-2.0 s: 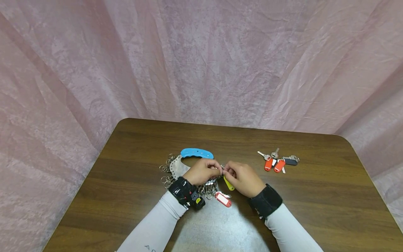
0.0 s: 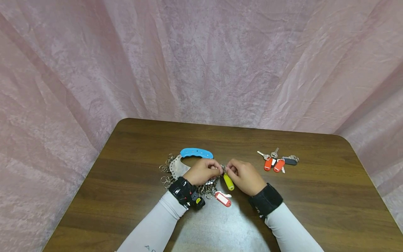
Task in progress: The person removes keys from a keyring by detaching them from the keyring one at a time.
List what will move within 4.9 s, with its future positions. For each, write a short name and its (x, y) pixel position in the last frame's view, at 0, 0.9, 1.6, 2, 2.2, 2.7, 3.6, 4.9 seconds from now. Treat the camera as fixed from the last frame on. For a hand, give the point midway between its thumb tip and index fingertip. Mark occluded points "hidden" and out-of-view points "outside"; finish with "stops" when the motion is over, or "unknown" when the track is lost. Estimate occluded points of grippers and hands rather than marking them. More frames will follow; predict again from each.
key with yellow tag: (229, 182) (229, 181) (229, 179) (231, 177) (232, 174) (236, 170) (251, 161) (267, 156)
right hand: (224, 169) (225, 168) (227, 167) (229, 165) (231, 164) (236, 162) (250, 153) (268, 149)

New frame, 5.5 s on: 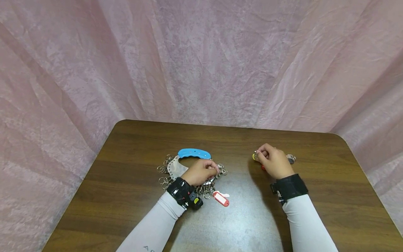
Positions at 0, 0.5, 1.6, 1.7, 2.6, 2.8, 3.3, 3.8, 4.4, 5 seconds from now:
key with red tag and white label: (221, 199) (221, 199) (221, 199) (221, 199) (221, 199) (221, 199) (221, 199) (220, 197) (220, 193) (223, 184)
right hand: (255, 152) (253, 155) (250, 152) (250, 151) (226, 167) (220, 174) (216, 190) (214, 195) (217, 194) (218, 186)

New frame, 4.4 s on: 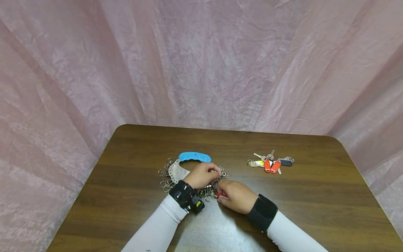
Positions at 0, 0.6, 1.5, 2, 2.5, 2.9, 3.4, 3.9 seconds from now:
key with red tag and white label: (221, 195) (224, 186) (229, 175) (232, 173) (232, 175) (231, 177) (228, 182) (226, 188)
right hand: (218, 196) (219, 188) (224, 176) (225, 173) unknown

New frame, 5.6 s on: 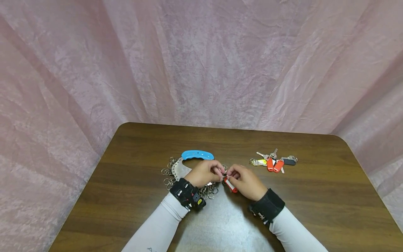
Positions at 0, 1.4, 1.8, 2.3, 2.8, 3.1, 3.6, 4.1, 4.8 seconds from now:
key with red tag and white label: (230, 184) (222, 184) (222, 185) (221, 185) (220, 185) (221, 185) stops

